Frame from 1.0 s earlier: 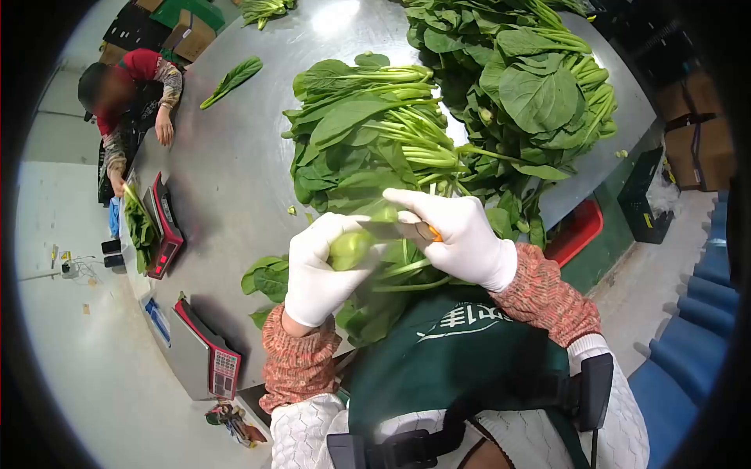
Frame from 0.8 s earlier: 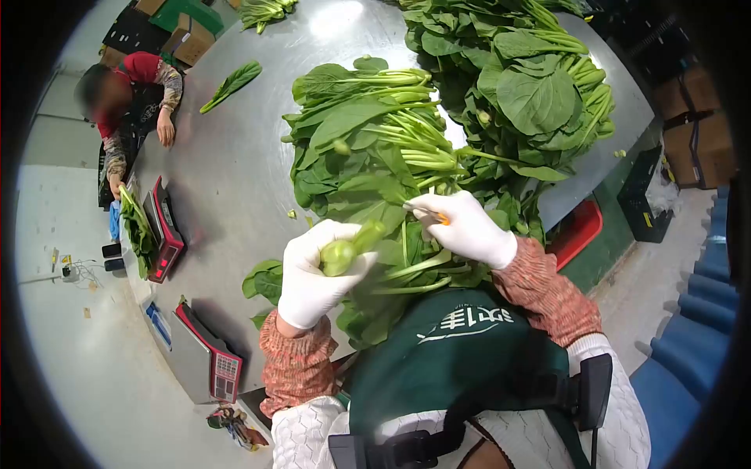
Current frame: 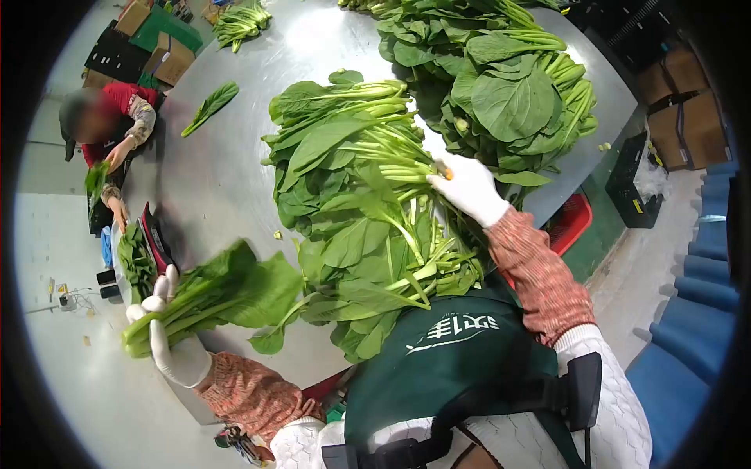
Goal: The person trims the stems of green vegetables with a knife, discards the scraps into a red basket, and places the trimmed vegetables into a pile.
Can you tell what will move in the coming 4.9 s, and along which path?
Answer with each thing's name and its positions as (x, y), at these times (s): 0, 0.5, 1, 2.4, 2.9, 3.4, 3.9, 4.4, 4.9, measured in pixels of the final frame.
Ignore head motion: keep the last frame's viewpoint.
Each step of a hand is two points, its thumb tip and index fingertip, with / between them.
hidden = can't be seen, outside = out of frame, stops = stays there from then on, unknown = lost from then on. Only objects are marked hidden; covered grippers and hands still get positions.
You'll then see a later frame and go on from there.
orange-handled knife: (442, 170) (460, 164) (432, 260) (408, 196) (468, 228) (455, 151) (461, 177) (407, 259) (441, 216)
bunch of bok choy: (209, 303) (254, 310) (365, 297) (344, 289) (231, 298) (212, 322) (228, 368) (379, 344) (220, 302)
long-stemmed bok choy head: (366, 182) (340, 203) (394, 250) hidden hidden hidden hidden hidden hidden
pale-stemmed bok choy head: hidden hidden hidden hidden hidden (365, 138) (332, 195) (370, 256) hidden
outer bok choy leaf: hidden hidden hidden (374, 237) (345, 285) (358, 315) (358, 315) hidden hidden
left hand: (157, 319)/(146, 307) (270, 278)/(257, 262) (381, 279)/(375, 250) (364, 291)/(351, 256) (238, 283)/(218, 266) (217, 292)/(193, 283) (247, 318)/(225, 304) (394, 321)/(387, 300) (142, 318)/(131, 285)
right hand: (429, 186)/(434, 171) (424, 183)/(422, 184) (428, 250)/(415, 226) (387, 205)/(396, 167) (402, 255)/(394, 234) (433, 156)/(426, 145) (414, 195)/(419, 177) (408, 256)/(392, 240) (434, 227)/(421, 222)

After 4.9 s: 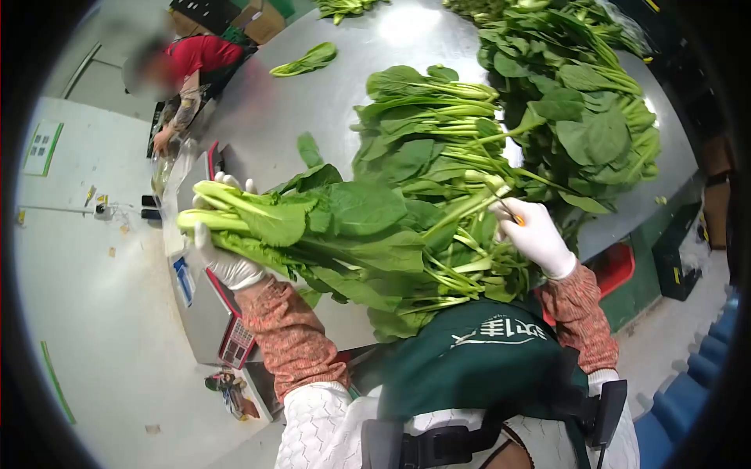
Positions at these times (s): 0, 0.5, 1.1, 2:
orange-handled knife: (512, 215) (547, 257) (516, 266) (528, 178)
bunch of bok choy: (299, 225) (294, 191) (290, 113) (290, 113)
outer bok choy leaf: (440, 232) (460, 277) (440, 272) hidden
left hand: (200, 225)/(199, 192) (236, 178)/(247, 175) (323, 162)/(310, 158) (466, 262)/(471, 245)
right hand: (504, 223)/(493, 216) (529, 266)/(525, 267) (505, 272)/(508, 268) (503, 176)/(507, 188)

